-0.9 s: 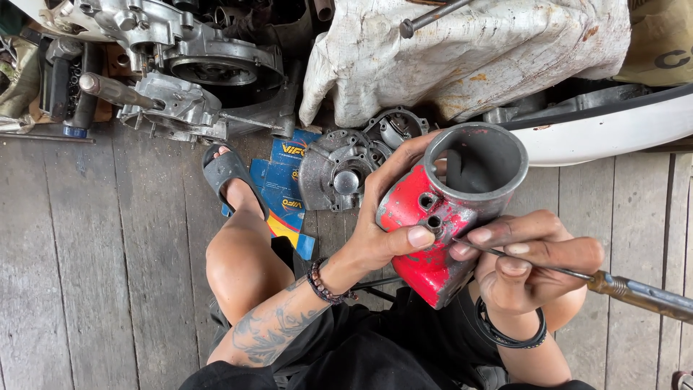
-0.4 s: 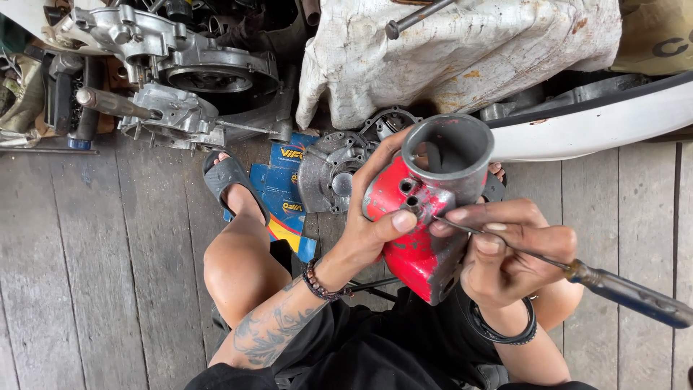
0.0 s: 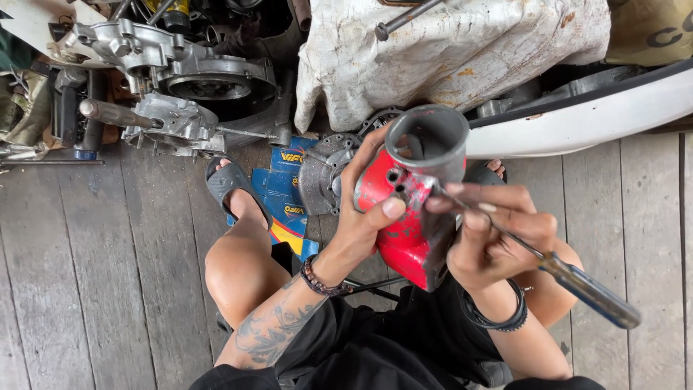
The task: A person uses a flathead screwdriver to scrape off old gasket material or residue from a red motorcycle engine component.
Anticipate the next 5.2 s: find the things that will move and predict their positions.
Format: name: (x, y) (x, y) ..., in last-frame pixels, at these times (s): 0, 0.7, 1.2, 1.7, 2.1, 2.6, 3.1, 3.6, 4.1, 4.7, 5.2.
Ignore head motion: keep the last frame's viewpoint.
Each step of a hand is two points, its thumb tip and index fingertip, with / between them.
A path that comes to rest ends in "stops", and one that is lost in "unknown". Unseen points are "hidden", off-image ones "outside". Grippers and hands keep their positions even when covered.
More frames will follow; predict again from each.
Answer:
flathead screwdriver with translucent handle: (544, 259) (537, 291) (554, 295) (528, 305) (536, 304) (541, 300) (519, 320) (506, 299) (507, 311) (516, 320) (517, 328)
left hand: (398, 207)/(404, 130) (408, 230)/(408, 132) (406, 229)/(411, 133) (397, 219)/(399, 128) (397, 228)/(402, 132) (398, 233)/(404, 135) (399, 234)/(402, 134) (407, 230)/(393, 126) (411, 246)/(393, 132) (407, 237)/(396, 136) (406, 241)/(402, 139)
right hand: (482, 222)/(481, 223) (475, 238)/(475, 241) (485, 252)/(505, 253) (473, 251)/(488, 254) (472, 259)/(470, 257) (482, 251)/(494, 264) (469, 262)/(471, 258) (455, 233)/(457, 236) (455, 251)/(453, 249) (473, 260)/(485, 267) (469, 269)/(478, 276)

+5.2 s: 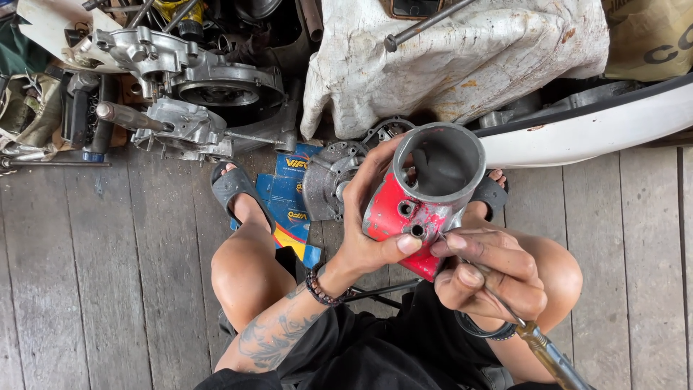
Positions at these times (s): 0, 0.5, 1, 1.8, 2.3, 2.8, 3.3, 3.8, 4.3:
red and grey metal engine component: (422, 203) (421, 200) (424, 204) (419, 206) (417, 199) (420, 204) (411, 201) (392, 204) (386, 214)
flathead screwdriver with translucent handle: (520, 323) (527, 310) (538, 304) (523, 309) (515, 292) (527, 292) (536, 279) (495, 283) (466, 231)
left hand: (413, 236)/(408, 140) (409, 231)/(404, 128) (413, 241)/(407, 131) (397, 221)/(406, 123) (403, 210)/(399, 121) (409, 220)/(402, 122) (400, 201)/(392, 119) (363, 177)/(360, 125) (322, 174)/(349, 141)
right hand: (473, 266)/(482, 273) (464, 258)/(462, 263) (473, 251)/(480, 258) (458, 255)/(462, 253) (449, 230)/(461, 239) (464, 236)/(471, 242) (461, 221)/(467, 230) (504, 220)/(479, 198) (424, 236)/(413, 163)

